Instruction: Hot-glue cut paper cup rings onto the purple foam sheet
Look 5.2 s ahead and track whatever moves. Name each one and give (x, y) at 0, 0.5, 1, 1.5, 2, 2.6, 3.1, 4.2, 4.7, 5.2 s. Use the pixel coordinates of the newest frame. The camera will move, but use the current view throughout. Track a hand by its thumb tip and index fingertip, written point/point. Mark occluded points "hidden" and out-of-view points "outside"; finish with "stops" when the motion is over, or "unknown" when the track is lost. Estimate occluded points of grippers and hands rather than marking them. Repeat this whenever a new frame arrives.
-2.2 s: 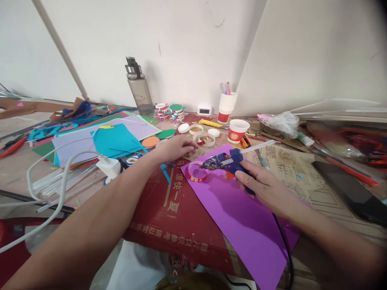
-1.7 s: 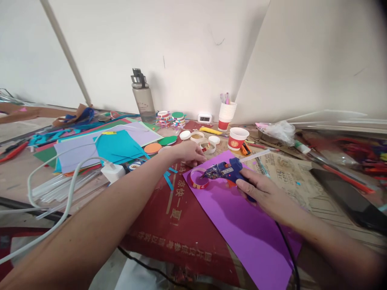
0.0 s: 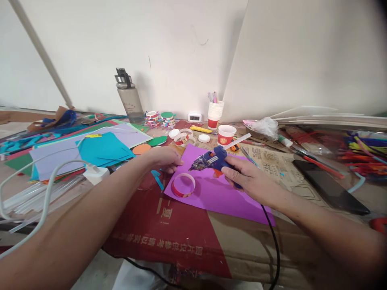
blue hot glue gun: (215, 160) (222, 152) (224, 156) (225, 158) (223, 163) (216, 173) (216, 173) (212, 178) (209, 179) (207, 180)
purple foam sheet: (218, 187) (212, 183) (220, 176) stops
red paper cup ring: (183, 185) (180, 184) (192, 184) (191, 185) stops
left hand: (185, 167)/(178, 164) (179, 165)/(173, 166) (190, 167)/(179, 170) (194, 163)/(189, 163) (188, 169)/(189, 167) (190, 195)/(198, 171) (186, 195)/(196, 174) (187, 195)/(196, 177) stops
right hand: (220, 167)/(216, 171) (229, 162)/(227, 172) (229, 164)/(226, 169) (230, 167)/(233, 178) (230, 171)/(231, 183) (222, 184)/(216, 182) (220, 185)/(215, 183) (218, 191)/(216, 195) (215, 191)/(216, 197) (214, 190)/(213, 195)

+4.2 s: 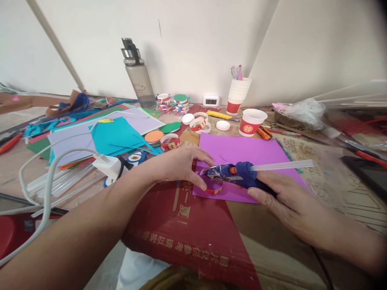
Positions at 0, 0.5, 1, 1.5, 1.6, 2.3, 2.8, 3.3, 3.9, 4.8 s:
blue hot glue gun: (238, 173) (235, 175) (233, 176) (238, 176) (237, 176) (236, 180) (233, 181) (242, 178) (239, 181) (234, 179)
right hand: (248, 191)/(242, 194) (245, 191)/(245, 197) (244, 191)/(241, 195) (254, 192)/(236, 181) (254, 191)/(234, 179) (260, 195)/(233, 178) (259, 195)/(231, 179) (262, 195)/(238, 174) (260, 197)/(234, 179) (250, 194)/(230, 177)

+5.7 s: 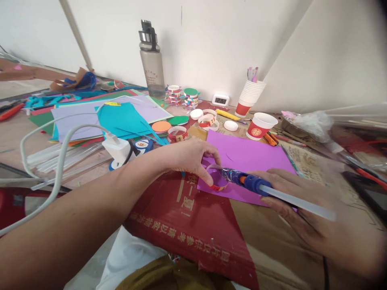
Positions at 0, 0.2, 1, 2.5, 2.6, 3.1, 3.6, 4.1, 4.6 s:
blue hot glue gun: (248, 181) (245, 180) (239, 185) (247, 174) (249, 174) (251, 177) (247, 180) (263, 170) (269, 163)
left hand: (212, 186)/(219, 167) (212, 186)/(219, 167) (212, 185)/(219, 167) (213, 187)/(219, 167) (213, 186)/(219, 167) (213, 187)/(219, 168) (212, 185)/(219, 167) (211, 186)/(221, 163) (211, 146)/(206, 149)
right hand: (282, 200)/(252, 183) (276, 196)/(248, 183) (257, 198)/(237, 179) (256, 190)/(250, 194) (260, 190)/(253, 192) (266, 192)/(250, 183) (266, 197)/(248, 182) (276, 190)/(272, 195) (282, 179)/(271, 185)

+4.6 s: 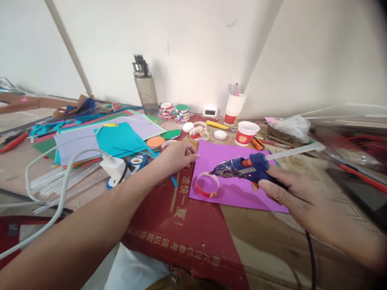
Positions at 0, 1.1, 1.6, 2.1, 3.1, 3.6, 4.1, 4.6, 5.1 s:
blue hot glue gun: (248, 168) (301, 135) (333, 118) (315, 122) (273, 141) (356, 79) (259, 132) (244, 150) (241, 150)
purple foam sheet: (236, 176) (222, 158) (225, 198) (233, 201) (232, 209) stops
red paper cup ring: (207, 185) (182, 149) (189, 157) (208, 152) (212, 156) (218, 156) stops
left hand: (201, 156)/(197, 159) (197, 132)/(194, 132) (214, 146)/(209, 147) (232, 145)/(231, 145) (221, 168)/(212, 142) (223, 170)/(223, 140) (225, 164)/(215, 148) (222, 160)/(215, 152) (220, 158)/(217, 149)
right hand: (258, 181)/(253, 188) (315, 151)/(296, 161) (342, 135)/(327, 147) (323, 136)/(307, 151) (278, 153)/(266, 158) (323, 111)/(329, 115) (257, 144)/(252, 143) (244, 158)/(238, 153) (241, 158)/(236, 153)

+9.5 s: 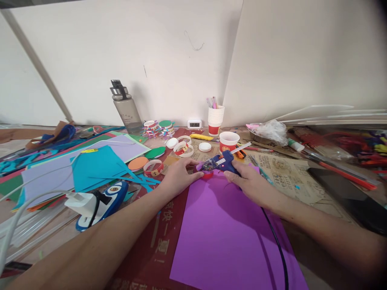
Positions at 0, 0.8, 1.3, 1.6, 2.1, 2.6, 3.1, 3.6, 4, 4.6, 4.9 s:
blue hot glue gun: (222, 162) (235, 156) (237, 155) (247, 144) (269, 143) (270, 142) (262, 147) (249, 160) (244, 162) (242, 164) (240, 164)
purple foam sheet: (229, 224) (229, 224) (229, 228) (221, 221) (211, 212) (197, 211) (194, 207) (201, 211) stops
red paper cup ring: (205, 171) (206, 169) (206, 169) (214, 167) (223, 164) (224, 170) (223, 170) stops
left hand: (204, 173)/(202, 167) (202, 181)/(195, 181) (203, 178)/(192, 184) unknown
right hand: (224, 170)/(220, 169) (233, 164)/(233, 173) (234, 163)/(232, 170) (244, 154)/(242, 162) (270, 153)/(264, 162) (273, 152)/(267, 161) (263, 157)/(259, 159) (251, 170)/(245, 164) (246, 171)/(240, 163) (242, 174)/(238, 167) (241, 172)/(235, 166)

